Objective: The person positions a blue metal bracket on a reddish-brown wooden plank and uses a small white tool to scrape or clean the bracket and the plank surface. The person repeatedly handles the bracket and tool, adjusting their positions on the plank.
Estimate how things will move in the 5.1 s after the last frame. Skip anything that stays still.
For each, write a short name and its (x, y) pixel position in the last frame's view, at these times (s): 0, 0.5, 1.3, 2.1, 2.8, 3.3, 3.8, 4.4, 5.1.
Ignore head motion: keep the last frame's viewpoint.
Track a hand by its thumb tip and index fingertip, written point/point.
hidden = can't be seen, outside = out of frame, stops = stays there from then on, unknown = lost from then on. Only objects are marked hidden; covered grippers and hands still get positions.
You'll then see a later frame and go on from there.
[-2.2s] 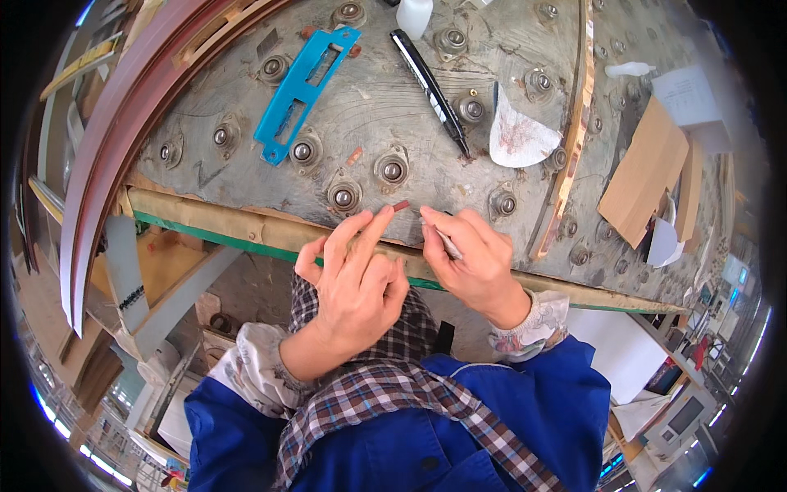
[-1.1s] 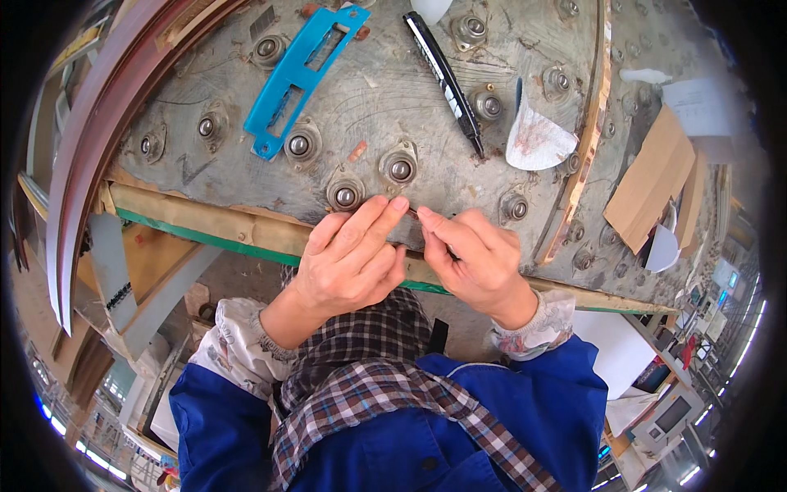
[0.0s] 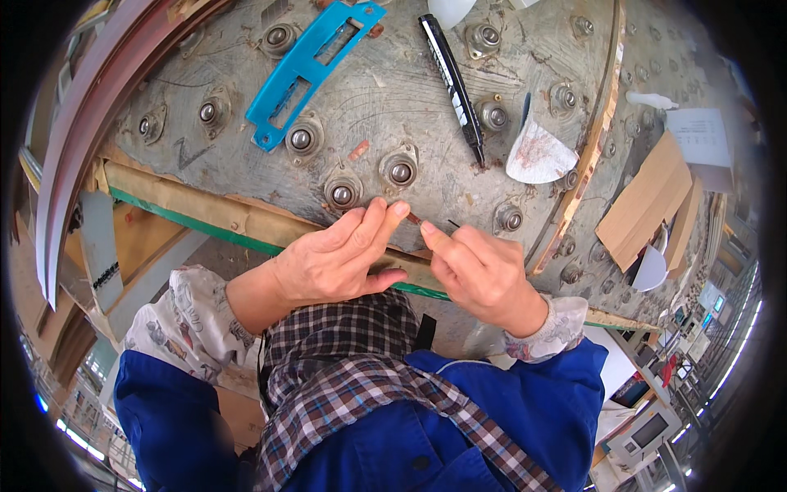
small reddish-brown veneer strip: (413, 219) (409, 213) (381, 216) hidden hidden hidden hidden hidden hidden
small blade with white wrapped handle: hidden (441, 232) (453, 223) (462, 233) (484, 258) stops
left hand: (397, 265)/(388, 213) (391, 254)/(371, 230) (335, 255)/(346, 248) unknown
right hand: (439, 255)/(426, 225) (446, 243)/(447, 224) (418, 198)/(438, 169) unknown

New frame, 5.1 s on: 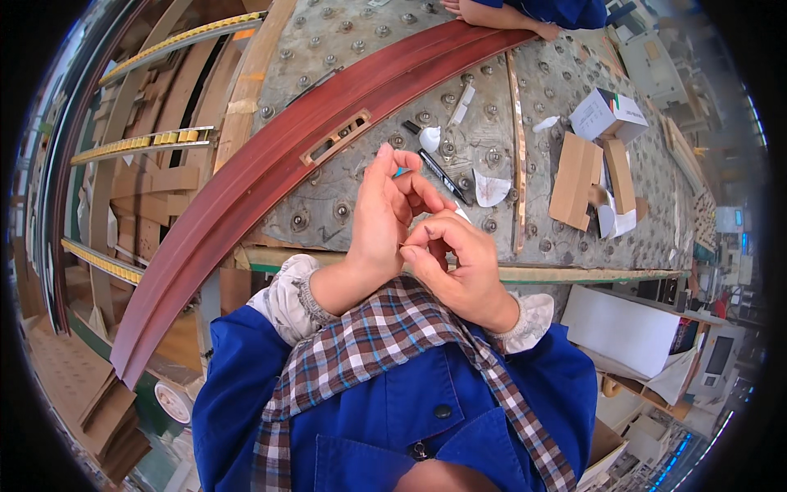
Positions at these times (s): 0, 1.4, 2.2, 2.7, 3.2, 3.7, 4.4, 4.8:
left hand: (383, 145)/(418, 164) (382, 144)/(425, 163) (352, 149)/(437, 179) (402, 174)/(434, 189) (428, 262)/(428, 257) (427, 259)/(438, 249) (431, 257)/(440, 251) (439, 242)/(449, 232)
right hand: (406, 252)/(416, 247) (405, 259)/(413, 249) (395, 284)/(393, 270) (431, 236)/(432, 231) (445, 252)/(439, 248) (451, 259)/(452, 252) (465, 225)/(467, 209) (477, 223)/(475, 212)

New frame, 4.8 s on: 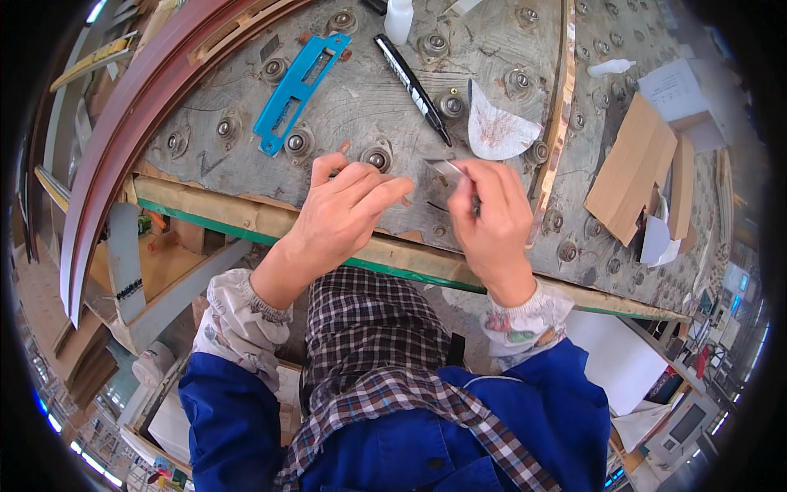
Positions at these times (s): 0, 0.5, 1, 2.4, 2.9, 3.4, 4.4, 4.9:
small reddish-brown veneer strip: (406, 202) (415, 188) (410, 197) (408, 200) stops
small blade with white wrapped handle: (449, 171) (463, 212) (451, 211) hidden hidden hidden hidden hidden
left hand: (387, 200)/(406, 186) (391, 195)/(409, 183) (389, 208)/(393, 211) (382, 222)/(370, 226) (387, 231)/(378, 232) (403, 225)/(389, 233) (395, 225)/(386, 235) (393, 227)/(385, 233)
right hand: (464, 183)/(463, 161) (453, 210)/(463, 197) (444, 210)/(450, 198) (445, 222)/(423, 195) (444, 228)/(422, 197) (446, 229)/(424, 204) (464, 230)/(440, 206) (453, 228)/(421, 195)

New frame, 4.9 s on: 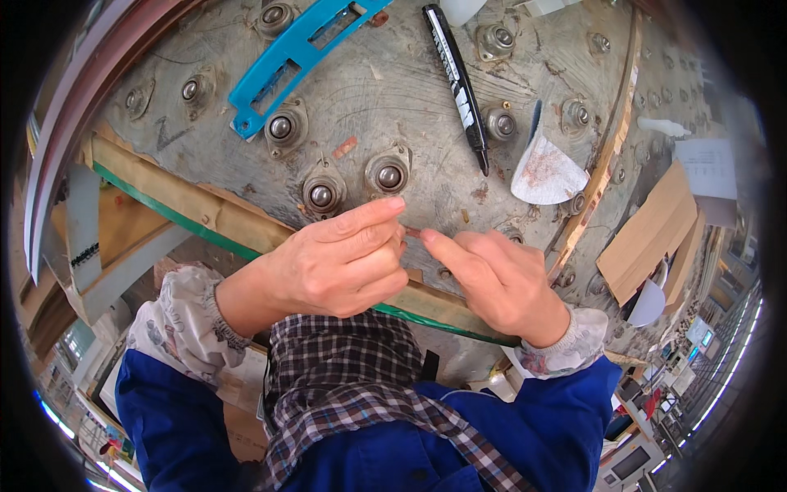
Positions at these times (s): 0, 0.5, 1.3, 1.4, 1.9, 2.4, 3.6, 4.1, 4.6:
small reddish-brown veneer strip: (412, 231) (412, 233) (412, 231) (412, 231) (414, 234) (418, 234) (434, 238) stops
left hand: (387, 256)/(377, 264) (389, 253)/(381, 264) (390, 254)/(382, 264) (389, 257)/(381, 265) (385, 268)/(380, 267) (393, 254)/(381, 264) (401, 240)/(395, 265) (406, 269)/(395, 271) (411, 282)/(397, 267)
right hand: (458, 269)/(433, 230) (456, 270)/(431, 229) (455, 268)/(428, 232) (455, 268)/(428, 234) (460, 266)/(433, 240) (472, 279)/(443, 241) (453, 264)/(461, 237) (451, 272)/(452, 238) (456, 267)/(446, 241)

